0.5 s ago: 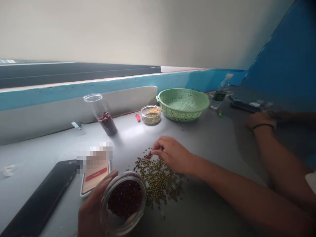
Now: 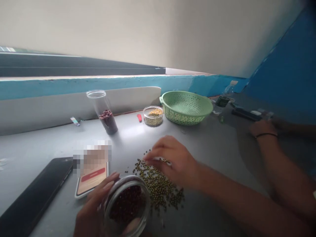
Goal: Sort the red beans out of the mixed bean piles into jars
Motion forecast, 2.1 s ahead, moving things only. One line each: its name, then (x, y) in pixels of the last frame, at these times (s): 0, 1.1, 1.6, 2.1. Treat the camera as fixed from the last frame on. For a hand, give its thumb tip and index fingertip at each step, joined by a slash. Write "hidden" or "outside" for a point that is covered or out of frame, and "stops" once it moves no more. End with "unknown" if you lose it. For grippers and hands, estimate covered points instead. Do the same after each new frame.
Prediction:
left hand: (125, 213)/(114, 182) (133, 213)/(119, 176) stops
right hand: (145, 164)/(142, 162) (147, 155)/(149, 158) (144, 172)/(144, 170) (142, 167)/(140, 166)

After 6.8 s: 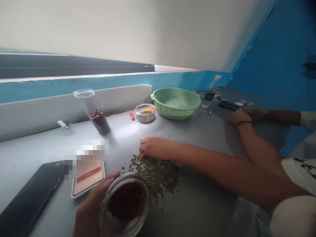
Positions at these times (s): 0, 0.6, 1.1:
right hand: (141, 156)/(142, 156) (135, 148)/(135, 148) (141, 148)/(138, 149)

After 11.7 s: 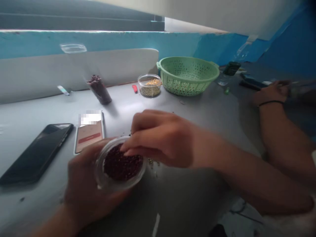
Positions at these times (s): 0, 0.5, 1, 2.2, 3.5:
pile of green mung beans: (153, 163) (153, 163) (153, 163) (169, 155) (154, 139)

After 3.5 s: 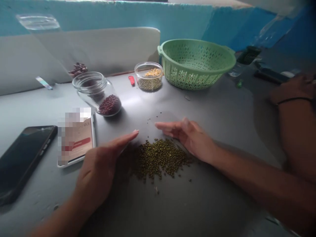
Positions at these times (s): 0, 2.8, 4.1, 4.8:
round clear tub of green beans: (149, 77) hidden (96, 113) (109, 123)
pile of green mung beans: (156, 158) (156, 160) (136, 167) (141, 168)
right hand: (181, 116)/(154, 126) (158, 103)/(156, 108) (132, 179)/(134, 154) (138, 168)/(149, 157)

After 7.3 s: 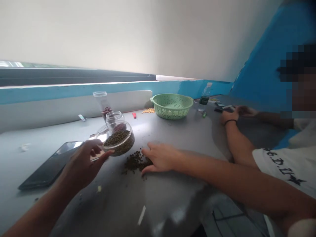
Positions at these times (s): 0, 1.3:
round clear tub of green beans: (117, 140) (124, 147)
pile of green mung beans: (138, 161) (150, 158)
left hand: (110, 150)/(101, 146) (114, 156)/(109, 151)
right hand: (140, 174)/(144, 154) (103, 133)/(115, 135)

